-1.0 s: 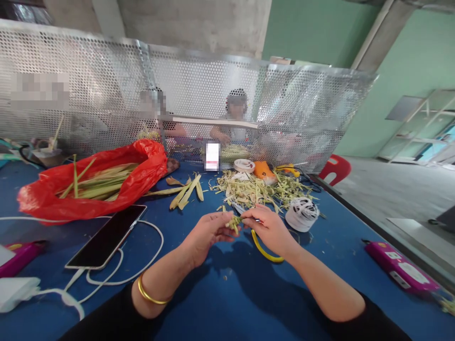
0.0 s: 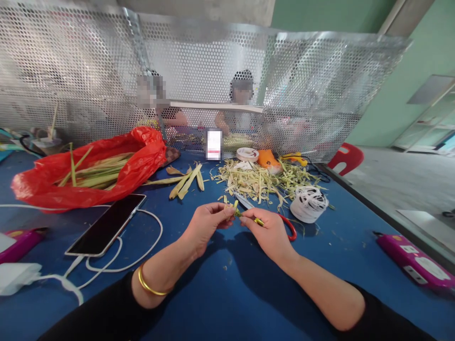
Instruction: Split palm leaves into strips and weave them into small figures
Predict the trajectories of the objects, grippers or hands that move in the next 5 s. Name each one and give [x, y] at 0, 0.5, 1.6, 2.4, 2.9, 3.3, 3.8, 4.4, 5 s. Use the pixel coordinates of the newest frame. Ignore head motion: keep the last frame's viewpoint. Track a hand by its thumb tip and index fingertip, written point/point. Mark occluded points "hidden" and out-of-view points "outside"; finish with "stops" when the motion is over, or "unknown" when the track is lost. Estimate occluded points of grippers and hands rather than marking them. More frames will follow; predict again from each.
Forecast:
wide pale leaf: [190, 181] [190, 181] [190, 181] [186, 181] [196, 180] [231, 215] [236, 208] [227, 218] [233, 210]
left hand: [238, 208]/[235, 213] [238, 206]/[235, 215] [240, 221]/[239, 222] [177, 198]/[176, 201] [191, 173]/[195, 176] [212, 199]/[213, 201] [228, 199]/[227, 199] [233, 203]/[232, 212] [241, 213]/[234, 216]
right hand: [242, 218]/[241, 223] [241, 219]/[234, 218] [265, 221]/[264, 215] [270, 225]/[264, 218] [259, 212]/[255, 199] [237, 229]/[235, 209] [243, 217]/[237, 227] [233, 235]/[234, 241] [233, 237]/[240, 231]

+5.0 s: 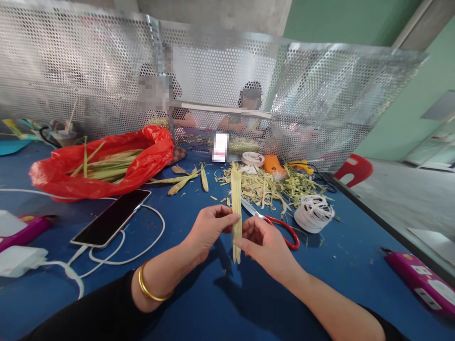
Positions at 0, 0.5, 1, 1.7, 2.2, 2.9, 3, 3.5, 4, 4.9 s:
wide pale leaf: [237, 212] [239, 213] [242, 218] [247, 227] [252, 226] [250, 231] [247, 231] [242, 237] [241, 231] [230, 217]
left hand: [244, 216]/[237, 219] [242, 214]/[235, 220] [245, 215]/[237, 224] [248, 222]/[241, 226] [244, 225]/[238, 228] [246, 218]/[247, 224] [247, 224]/[245, 224] [243, 216]/[242, 217] [215, 186]/[211, 194] [238, 216]/[243, 221]
right hand: [235, 240]/[242, 235] [240, 238]/[237, 238] [237, 233]/[242, 237] [242, 231]/[238, 227] [245, 225]/[250, 223] [248, 222]/[255, 225] [246, 223]/[252, 223] [240, 235]/[248, 238] [245, 234]/[252, 237] [248, 233]/[244, 231]

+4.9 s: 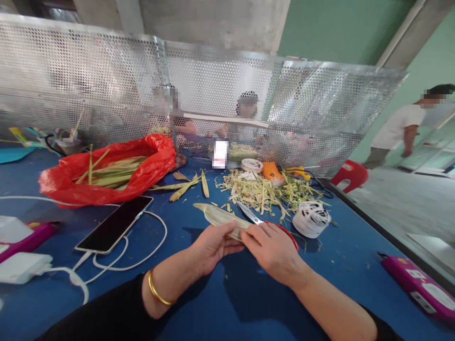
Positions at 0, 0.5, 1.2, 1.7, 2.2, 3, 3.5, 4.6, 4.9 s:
wide pale leaf: [231, 223] [232, 219] [246, 214] [244, 218] [245, 212] [229, 212] [231, 215] [224, 217] [219, 211]
crumpled white tissue: [249, 175] [249, 175] [249, 175] [249, 175] [249, 175] [249, 175] hidden [216, 236] [224, 244]
left hand: [238, 221]/[244, 226] [235, 211]/[238, 216] [248, 227]/[247, 230] [246, 233]/[246, 228] [236, 216]/[235, 224] [224, 211]/[223, 217] [224, 213]/[225, 219] [217, 217]/[220, 218] [210, 212]/[214, 211]
right hand: [249, 238]/[244, 236] [255, 227]/[256, 215] [252, 222]/[254, 229] [253, 221]/[258, 233] [256, 216]/[256, 225] [256, 181]/[253, 181] unknown

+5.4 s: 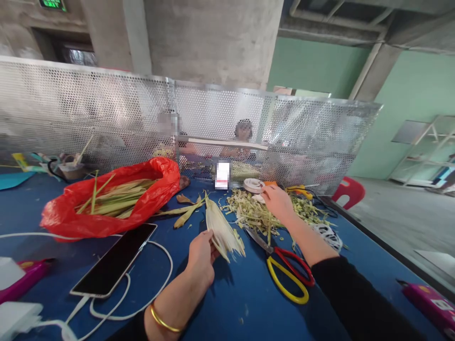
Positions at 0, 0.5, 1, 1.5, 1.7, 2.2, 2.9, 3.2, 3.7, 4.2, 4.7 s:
scissors with red and yellow handles: [272, 252] [272, 252] [274, 252] [246, 262] [265, 230] [273, 236] [354, 309] [356, 317] [274, 237] [299, 250] [302, 257]
wide pale leaf: [222, 230] [215, 222] [209, 212] [204, 211] [207, 212] [214, 218] [222, 224] [221, 224] [222, 226] [224, 228] [225, 233]
left hand: [212, 233]/[217, 231] [206, 226]/[211, 224] [199, 216]/[204, 214] [197, 215]/[201, 213] [201, 218]/[205, 216] [207, 221]/[212, 221] [216, 226]/[220, 226] [216, 227]/[219, 226] [216, 226]/[220, 226] [217, 227]/[222, 228] [220, 230]/[225, 231]
right hand: [263, 195]/[261, 195] [265, 201]/[257, 198] [292, 272]/[276, 242] [258, 268]/[248, 256] [267, 238]/[258, 231] [278, 244]/[270, 237] outside/[350, 294] outside/[351, 302] [276, 243]/[278, 236] [304, 259]/[299, 245] [305, 267]/[304, 254]

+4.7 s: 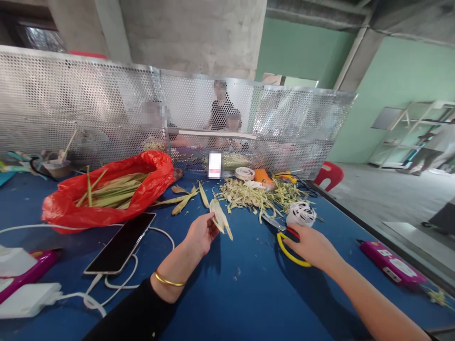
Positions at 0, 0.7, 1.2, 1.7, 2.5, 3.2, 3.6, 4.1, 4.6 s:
scissors with red and yellow handles: [284, 230] [263, 215] [271, 219] stops
wide pale leaf: [219, 216] [224, 220] [238, 227] [244, 220] [236, 217] [239, 216] [239, 214] [236, 215] [234, 218]
left hand: [214, 214]/[218, 214] [219, 217]/[223, 216] [239, 218]/[237, 222] [243, 222]/[245, 226] [244, 225]/[243, 227] [251, 231]/[247, 230] [251, 233]/[247, 231] [248, 231]/[243, 231] [247, 230]/[242, 229]
right hand: [286, 237]/[286, 228] [265, 222]/[266, 214] [244, 224]/[238, 230] [248, 229]/[248, 231] [248, 228]/[246, 234] [247, 234]/[247, 236] [248, 233]/[249, 236] [244, 238]/[246, 241] [251, 232]/[252, 234]

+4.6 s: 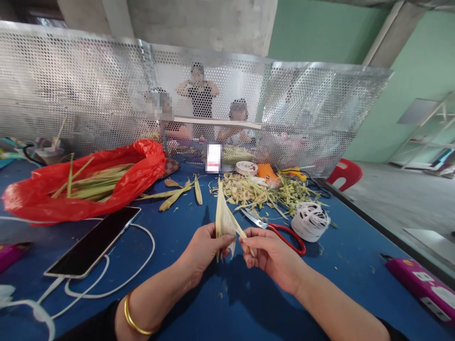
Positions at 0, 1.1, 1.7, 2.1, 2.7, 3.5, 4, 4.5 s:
wide pale leaf: [225, 220] [229, 231] [229, 234] [228, 253] [219, 257] [210, 265] [209, 260] [214, 263]
narrow pale leaf strip: [242, 235] [242, 264] [250, 263] [261, 280] [255, 276] [271, 273] [265, 264] [254, 270]
left hand: [239, 235]/[235, 234] [242, 232]/[237, 239] [242, 233]/[238, 241] [243, 233]/[242, 244] [237, 228]/[234, 238] [231, 222]/[225, 234] [226, 221]/[220, 232] [227, 222]/[222, 230]
right hand: [244, 240]/[245, 242] [234, 251]/[238, 250] [245, 234]/[243, 241] [241, 232]/[243, 244] [246, 230]/[242, 239] [257, 232]/[258, 246] [260, 218]/[257, 227] [252, 220]/[258, 211]

